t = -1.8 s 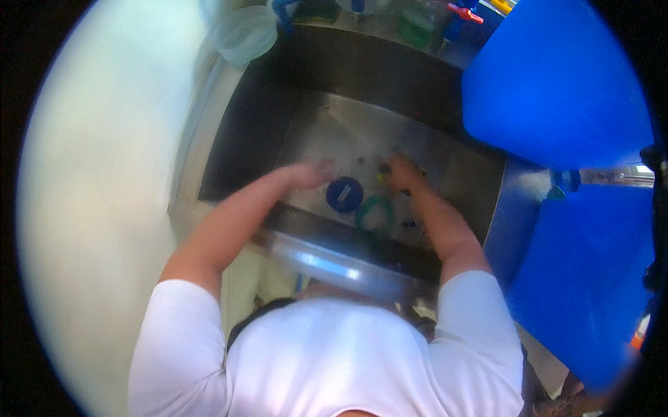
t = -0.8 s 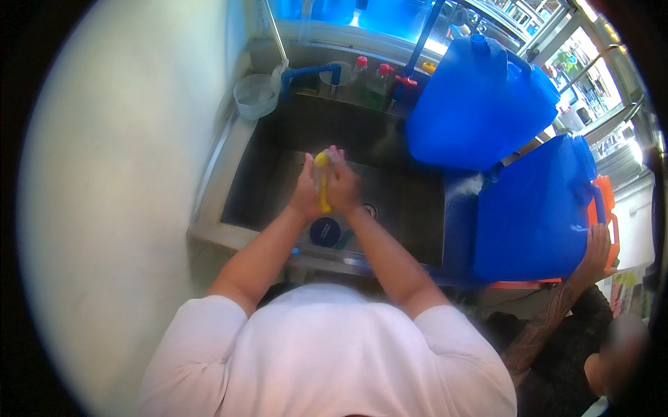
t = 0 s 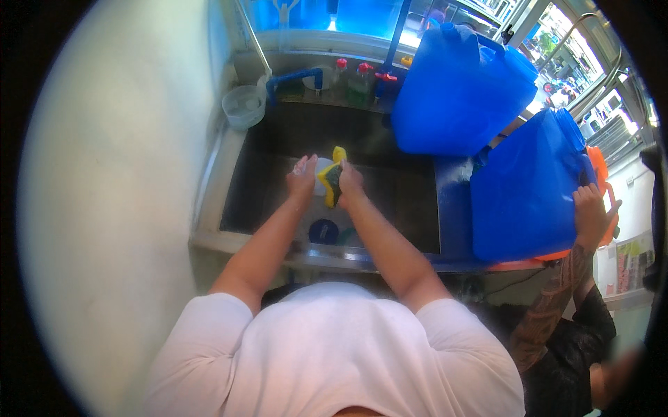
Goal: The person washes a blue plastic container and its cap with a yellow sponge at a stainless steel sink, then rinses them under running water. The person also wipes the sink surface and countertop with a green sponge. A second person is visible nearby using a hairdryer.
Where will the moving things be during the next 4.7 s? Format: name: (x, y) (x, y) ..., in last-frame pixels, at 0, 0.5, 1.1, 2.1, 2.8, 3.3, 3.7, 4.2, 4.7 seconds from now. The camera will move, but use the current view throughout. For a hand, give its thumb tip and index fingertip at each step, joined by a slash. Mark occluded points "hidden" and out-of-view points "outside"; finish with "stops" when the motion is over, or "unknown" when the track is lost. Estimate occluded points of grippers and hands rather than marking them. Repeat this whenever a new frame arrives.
yellow and green sponge: (332, 178) (326, 184) (325, 221) (396, 250) (349, 205) (316, 200) (326, 205) (329, 209) (315, 161)
translucent white inner lid: (320, 176) (319, 183) (307, 180) (320, 234) stops
left hand: (315, 156)/(309, 160) (305, 156)/(331, 165) (298, 156)/(318, 157) (322, 234)/(322, 221) (319, 177)/(328, 180) (303, 159)/(317, 184) (311, 169)/(319, 174) (316, 168)/(326, 167) (314, 159)/(331, 163)
right hand: (343, 159)/(336, 162) (321, 169)/(321, 168) (313, 196)/(313, 194) (367, 257)/(369, 251) (332, 185)/(341, 189) (317, 201)/(313, 189) (319, 190)/(314, 187) (326, 199)/(324, 195) (322, 165)/(324, 150)

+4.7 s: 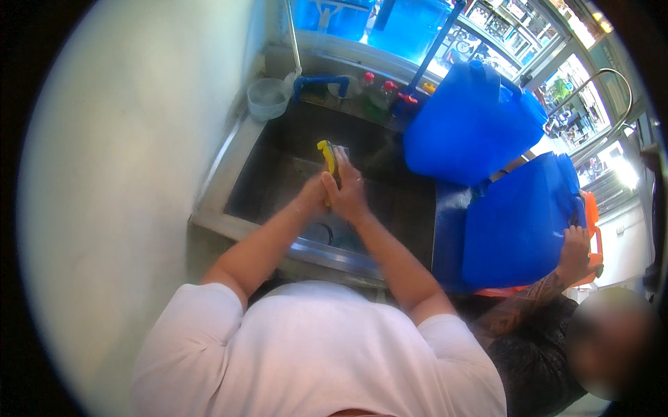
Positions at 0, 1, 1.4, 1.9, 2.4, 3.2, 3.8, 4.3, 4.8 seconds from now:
yellow and green sponge: (331, 164) (334, 158) (322, 175) (277, 129) (251, 99) (254, 104) stops
small blue cap: hidden (324, 144) (296, 164) (267, 186) (259, 190) (264, 195) (323, 171) (336, 155) (348, 140)
left hand: (328, 162)/(343, 170) (316, 142)/(323, 142) (317, 173)/(310, 154) (267, 196)/(262, 190) (261, 198)/(258, 197) (267, 199)/(262, 200) (328, 165)/(324, 172) (344, 143)/(343, 145) (353, 132)/(350, 136)
right hand: (337, 169)/(341, 155) (339, 150)/(335, 151) (321, 156)/(319, 165) (274, 124)/(283, 117) (253, 115)/(251, 96) (399, 91)/(395, 100) (378, 101)/(372, 112) (359, 108)/(347, 109) (391, 101)/(389, 110)

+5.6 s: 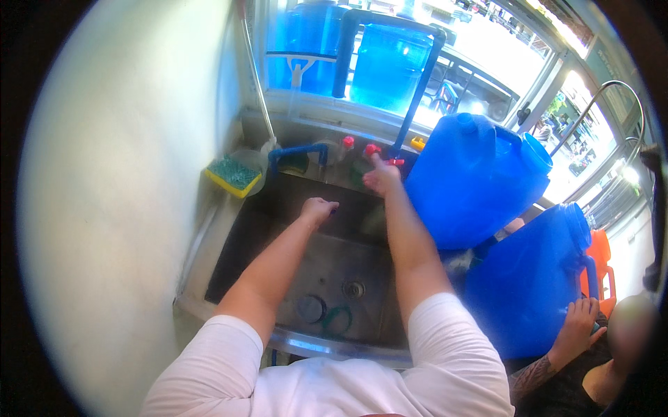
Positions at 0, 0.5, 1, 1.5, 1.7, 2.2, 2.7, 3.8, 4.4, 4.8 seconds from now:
translucent white inner lid: (310, 309) (310, 309) (310, 309) (310, 309) (310, 309) (310, 309) (310, 309) (320, 235) (322, 227) (317, 225)
small blue cap: (333, 208) (329, 209) (326, 203) (324, 196) (322, 202) hidden hidden hidden hidden hidden
left hand: (339, 206)/(332, 210) (333, 203)/(331, 203) (334, 196)/(336, 196) (320, 194)/(317, 190) (325, 201)/(320, 190) (319, 198)/(328, 197) (338, 221)/(333, 219) (311, 223)/(323, 235) (315, 225)/(321, 238) (306, 220)/(314, 222)
right hand: (369, 157)/(367, 168) (329, 174)/(323, 175) (311, 178)/(312, 185) (323, 195)/(320, 195) (329, 199)/(324, 198) (322, 195)/(321, 197) (322, 279)/(321, 274) (319, 223)/(318, 230) (323, 225)/(320, 222) (312, 232)/(309, 222)

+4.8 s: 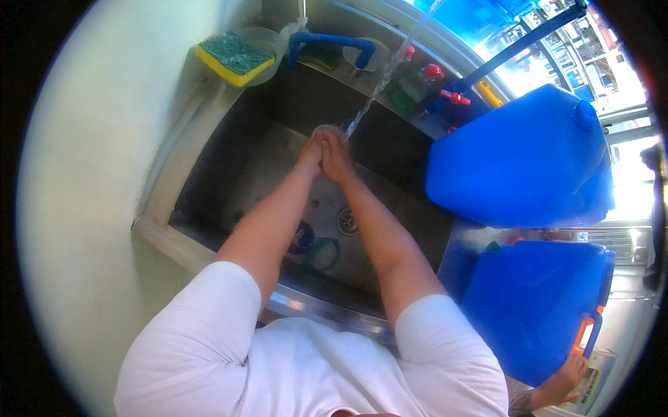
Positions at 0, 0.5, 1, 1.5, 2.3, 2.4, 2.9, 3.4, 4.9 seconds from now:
translucent white inner lid: (329, 139) (339, 139) (344, 146) (339, 136) (370, 139) (357, 146) (343, 136) (332, 159) (315, 182)
large blue screw cap: (301, 238) (301, 238) (301, 238) (301, 238) (301, 238) (301, 238) (301, 238) (301, 238) (329, 137)
left hand: (316, 129)/(324, 133) (322, 136)/(317, 147) (336, 130)/(333, 137) (330, 133)/(320, 134) (334, 132)/(339, 137) (339, 132)/(343, 136) (328, 127)/(341, 139) (329, 167)/(327, 157) (312, 177)/(311, 174)
right hand: (321, 146)/(320, 133) (343, 136)/(351, 138) (354, 136)/(356, 142) (348, 127)/(347, 129) (370, 134)/(377, 130) (358, 143)/(363, 128) (338, 155)/(336, 139) (307, 221)/(309, 212) (351, 126)/(351, 129)

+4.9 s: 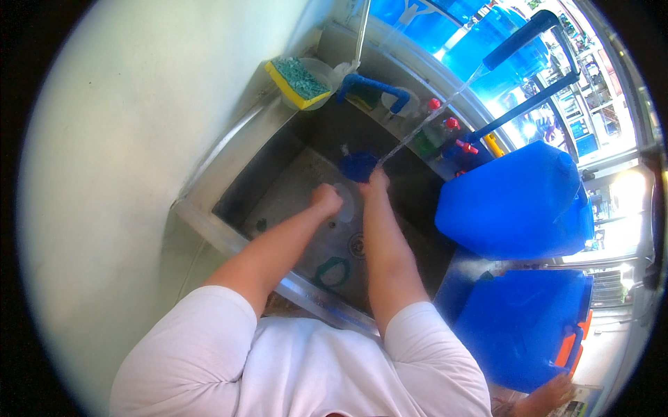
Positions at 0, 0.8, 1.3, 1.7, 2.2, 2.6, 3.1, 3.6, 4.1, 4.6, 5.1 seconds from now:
translucent white inner lid: (340, 203) (346, 176) (349, 161) (354, 163) (358, 163) (368, 154) hidden hidden hidden (381, 170) (345, 190)
large blue screw cap: (359, 167) (364, 164) (370, 167) (372, 173) (380, 161) (395, 158) (391, 147) (401, 169) (369, 174) (405, 187) (364, 215)
left hand: (337, 199)/(336, 196) (349, 154)/(345, 169) (357, 161)/(349, 169) (353, 164)/(347, 171) (365, 161)/(353, 175) (370, 161)/(364, 170) (369, 150)/(372, 154) (358, 146)/(353, 163) (345, 174)/(341, 169) (367, 178)/(371, 168) (328, 199)/(337, 189)
right hand: (375, 160)/(373, 163) (370, 172)/(374, 169) (365, 192)/(368, 170) (364, 190)/(363, 166) (374, 157)/(373, 163) (381, 152)/(379, 157) (364, 158)/(367, 152) (356, 184)/(360, 162) (366, 164)/(366, 164) (461, 142)/(439, 144) (438, 147)/(421, 145)

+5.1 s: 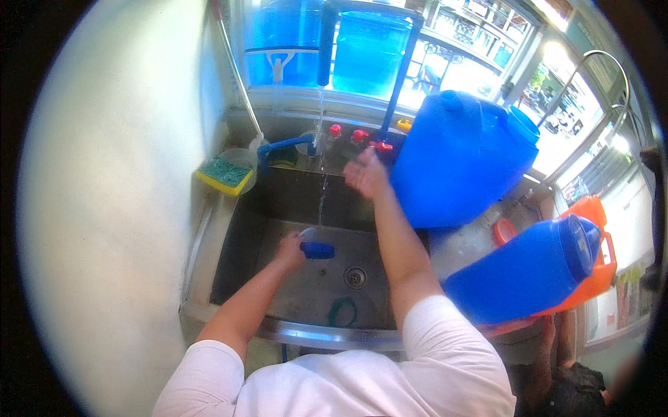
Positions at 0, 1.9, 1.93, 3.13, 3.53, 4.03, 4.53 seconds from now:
translucent white inner lid: (311, 238) (303, 258) (304, 259) (373, 263) (374, 266) (376, 269) (363, 278)
large blue screw cap: (317, 250) (373, 275) (373, 273) (373, 264) (387, 235) (376, 268) (363, 277)
small blue cap: hidden hidden hidden hidden (320, 253) (325, 282) (355, 275)
left hand: (300, 252)/(304, 240) (293, 265)/(292, 261) (293, 262)/(292, 257) (361, 263)/(352, 251) (328, 257)/(316, 241) (331, 288)/(332, 265) (352, 269)/(354, 263)
right hand: (362, 159)/(349, 167) (382, 277)/(377, 259) (382, 275)/(378, 257) (381, 264)/(387, 249) (397, 254)/(400, 237) (385, 267)/(392, 252) (377, 261)/(379, 256)

